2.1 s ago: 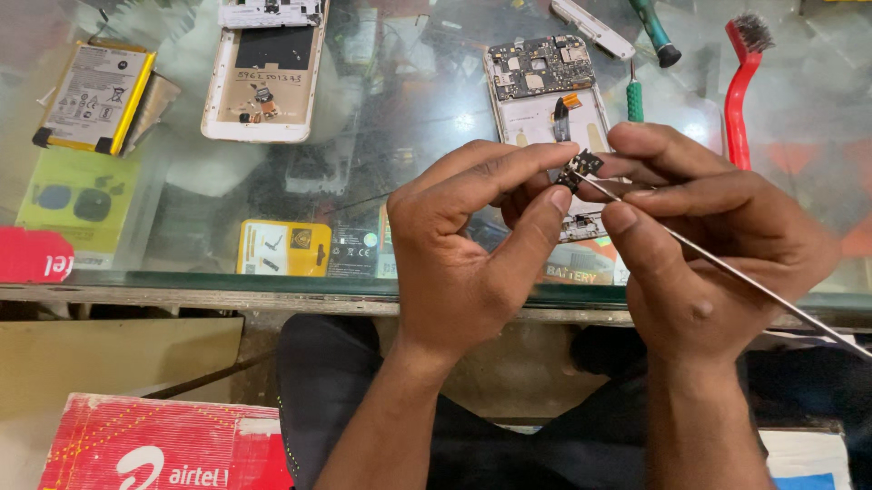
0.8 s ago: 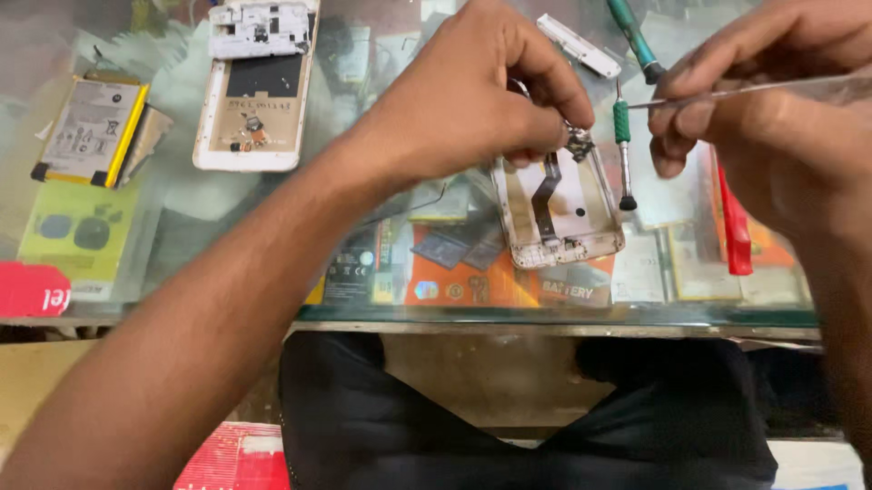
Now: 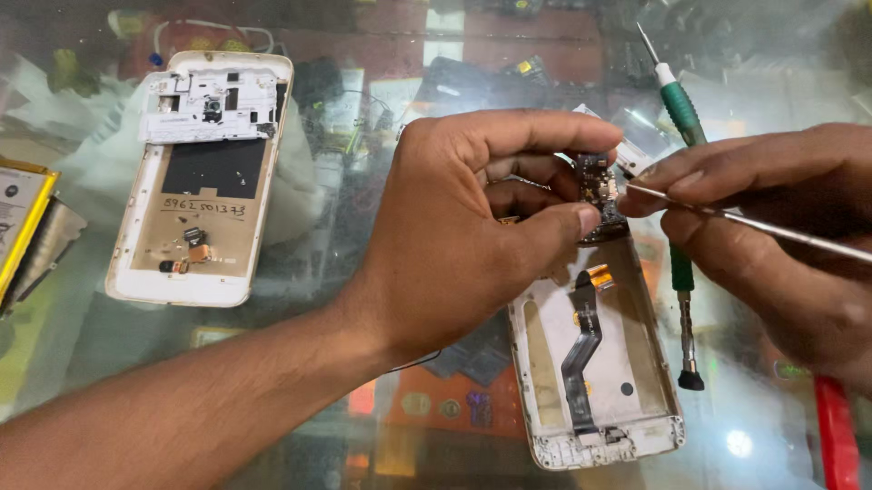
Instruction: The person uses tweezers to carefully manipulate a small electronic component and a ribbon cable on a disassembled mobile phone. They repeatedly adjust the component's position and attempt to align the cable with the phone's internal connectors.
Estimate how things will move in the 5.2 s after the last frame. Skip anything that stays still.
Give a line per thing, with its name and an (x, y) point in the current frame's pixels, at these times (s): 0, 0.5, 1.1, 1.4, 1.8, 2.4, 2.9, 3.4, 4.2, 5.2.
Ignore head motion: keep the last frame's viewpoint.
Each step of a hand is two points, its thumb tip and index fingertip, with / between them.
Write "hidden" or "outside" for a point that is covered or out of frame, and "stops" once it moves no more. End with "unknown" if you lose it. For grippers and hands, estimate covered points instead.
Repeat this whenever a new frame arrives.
metal tweezers: (749, 223) (762, 218) (759, 223) (754, 223) (751, 186) (748, 180) (744, 186) (740, 204) (740, 248) (755, 189)
left hand: (591, 213)/(621, 135) (580, 220)/(616, 144) (579, 208)/(623, 141) (581, 204)/(630, 146) (568, 213)/(598, 140) (568, 220)/(600, 145) (585, 216)/(618, 144) (571, 219)/(599, 148) (576, 221)/(609, 137) (580, 221)/(616, 142)
right hand: (690, 222)/(701, 192) (686, 204)/(683, 197) (677, 214)/(677, 199) (675, 212)/(668, 202) (681, 191)/(657, 186) (688, 181)/(654, 193) (686, 186)/(650, 189) (682, 209)/(657, 213) (661, 243)/(657, 223) (693, 198)/(670, 187)

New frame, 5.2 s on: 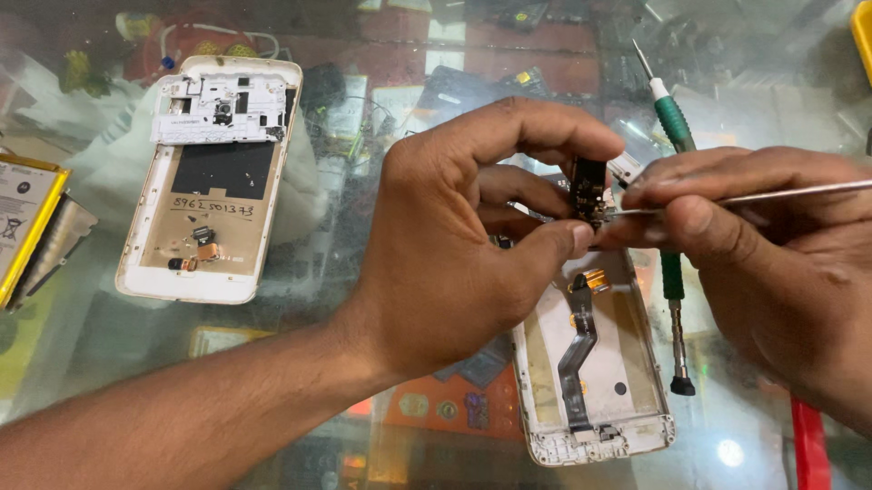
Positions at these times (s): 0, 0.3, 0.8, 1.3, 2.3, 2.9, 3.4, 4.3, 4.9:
small black circuit board: (589, 192) (601, 208) (591, 198) (593, 202) (583, 199) (584, 204) (587, 202) (576, 182) (584, 202)
metal tweezers: (743, 199) (745, 218) (751, 211) (753, 209) (747, 207) (747, 190) (749, 186) (789, 164) (740, 306)
left hand: (576, 226)/(611, 152) (583, 248)/(626, 163) (584, 238)/(606, 148) (590, 245)/(615, 159) (570, 236)/(609, 155) (570, 236)/(615, 158) (583, 225)/(634, 150) (573, 226)/(614, 118) (558, 246)/(615, 152)
right hand: (684, 206)/(663, 196) (664, 234)/(651, 216) (699, 219)/(698, 218) (697, 210)/(691, 216) (674, 210)/(674, 216) (673, 203)/(675, 202) (679, 198)/(671, 208) (714, 143)/(742, 115) (661, 281)/(648, 245)

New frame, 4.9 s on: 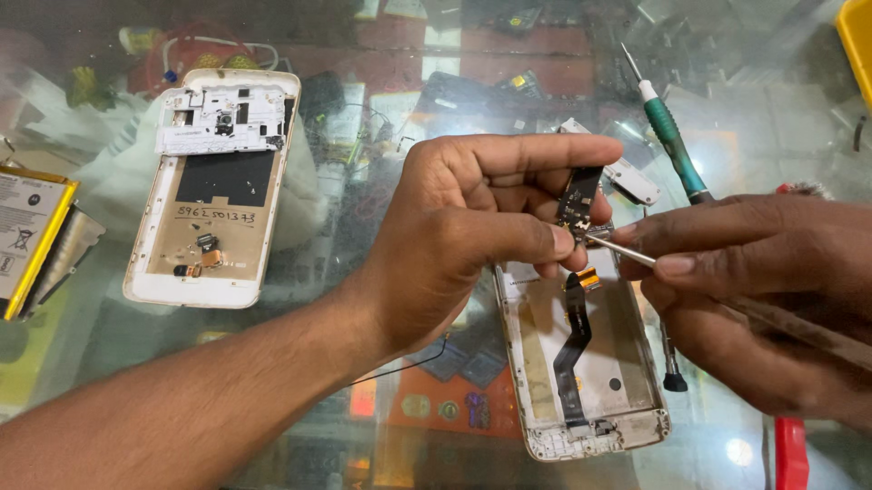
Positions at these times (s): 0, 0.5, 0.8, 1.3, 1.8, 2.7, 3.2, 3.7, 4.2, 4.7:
small black circuit board: (578, 203) (585, 220) (587, 225) (586, 222) (586, 221) (595, 216) (599, 212) (596, 207) (595, 205) (587, 199)
metal tweezers: (736, 302) (724, 318) (725, 324) (737, 298) (736, 312) (719, 314) (720, 298) (727, 259) (762, 192) (764, 218)
left hand: (552, 246)/(607, 153) (550, 260)/(613, 175) (562, 265)/(623, 183) (559, 263)/(621, 176) (564, 262)/(619, 174) (592, 271)/(630, 173) (598, 271)/(635, 169) (588, 264)/(622, 170) (591, 258)/(630, 151) (588, 241)/(627, 145)
right hand: (658, 279)/(644, 243) (640, 321)/(644, 265) (650, 325)/(660, 273) (652, 284)/(637, 261) (696, 298)/(692, 284) (653, 319)/(644, 259) (665, 305)/(665, 251) (671, 256)/(675, 233) (754, 200)/(721, 179) (736, 237)/(746, 200)

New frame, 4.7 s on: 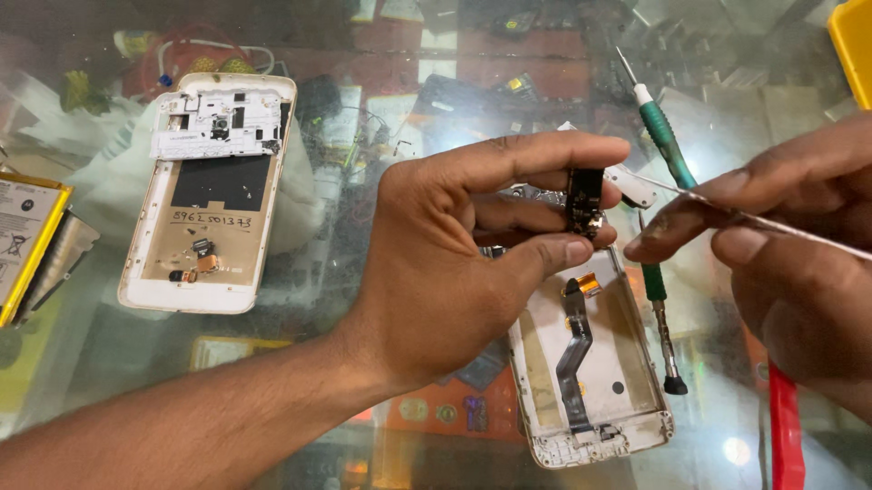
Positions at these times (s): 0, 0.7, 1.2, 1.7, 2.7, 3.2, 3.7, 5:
small black circuit board: (585, 203) (589, 211) (599, 235) (596, 231) (605, 208) (607, 213) (617, 212) (612, 229)
metal tweezers: (760, 220) (738, 297) (737, 318) (747, 290) (735, 266) (737, 275) (752, 240) (735, 243)
left hand: (586, 245)/(624, 149) (569, 264)/(628, 162) (550, 260)/(626, 202) (554, 243)/(607, 201) (557, 223)/(610, 185) (564, 229)/(608, 192) (572, 232)/(631, 184) (580, 235)/(597, 224)
right hand: (732, 239)/(742, 203) (680, 277)/(683, 259) (688, 302)/(680, 251) (661, 264)/(658, 253) (658, 250)/(670, 235) (650, 255)/(640, 227) (646, 234)/(649, 226) (637, 244)/(639, 251)

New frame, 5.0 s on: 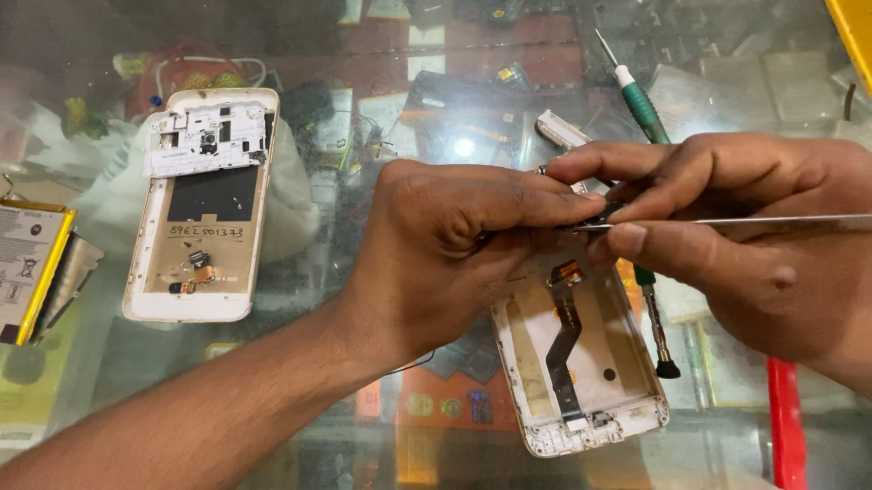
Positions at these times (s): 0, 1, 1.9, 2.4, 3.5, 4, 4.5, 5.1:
small black circuit board: (599, 215) (599, 216) (576, 195) (579, 185) (568, 179) (585, 191) (573, 184) (571, 187)
metal tweezers: (725, 222) (725, 233) (743, 207) (742, 248) (761, 272) (757, 237) (748, 228) (755, 222)
left hand: (568, 224)/(584, 212) (565, 225)/(590, 208) (545, 210)/(572, 173) (554, 210)/(579, 177) (570, 243)/(573, 227) (569, 215)/(580, 184) (569, 220)/(564, 145) (560, 221)/(573, 136)
right hand: (626, 229)/(629, 236) (629, 236)/(630, 252) (647, 197)/(657, 202) (641, 232)/(645, 215) (635, 245)/(645, 251) (632, 221)/(636, 230) (664, 216)/(662, 215) (642, 212)/(646, 215)

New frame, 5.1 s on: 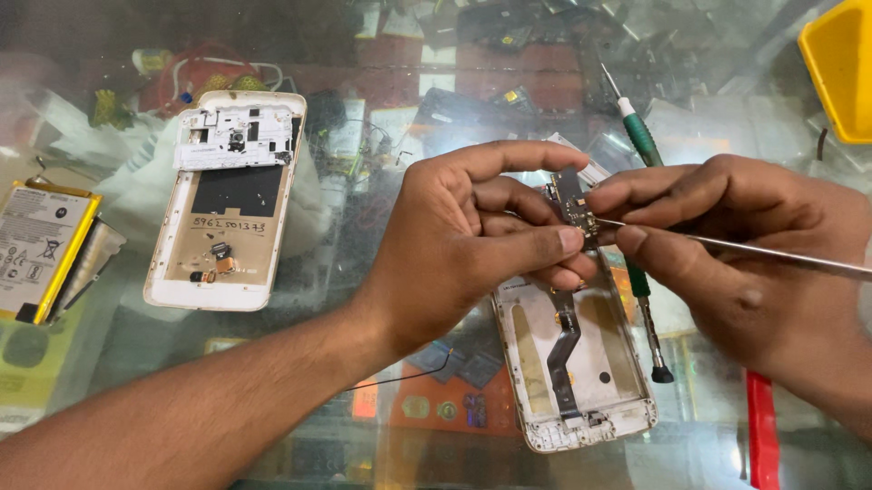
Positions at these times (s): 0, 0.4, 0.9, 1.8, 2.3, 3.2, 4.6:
small black circuit board: (574, 204) (563, 219) (561, 220) (561, 201) (563, 201) (565, 214) (563, 206)
metal tweezers: (738, 246) (736, 259) (737, 269) (738, 273) (738, 274) (735, 268) (733, 266)
left hand: (563, 234)/(576, 158) (567, 238)/(579, 195) (563, 239)/(572, 199) (550, 216)/(577, 164) (558, 222)/(590, 158) (563, 238)/(587, 175) (546, 220)/(580, 166)
right hand: (636, 232)/(640, 235) (626, 242)/(638, 243) (633, 249)/(645, 246) (645, 246)/(669, 240) (652, 244)/(672, 236) (638, 244)/(647, 245) (642, 238)/(654, 231)

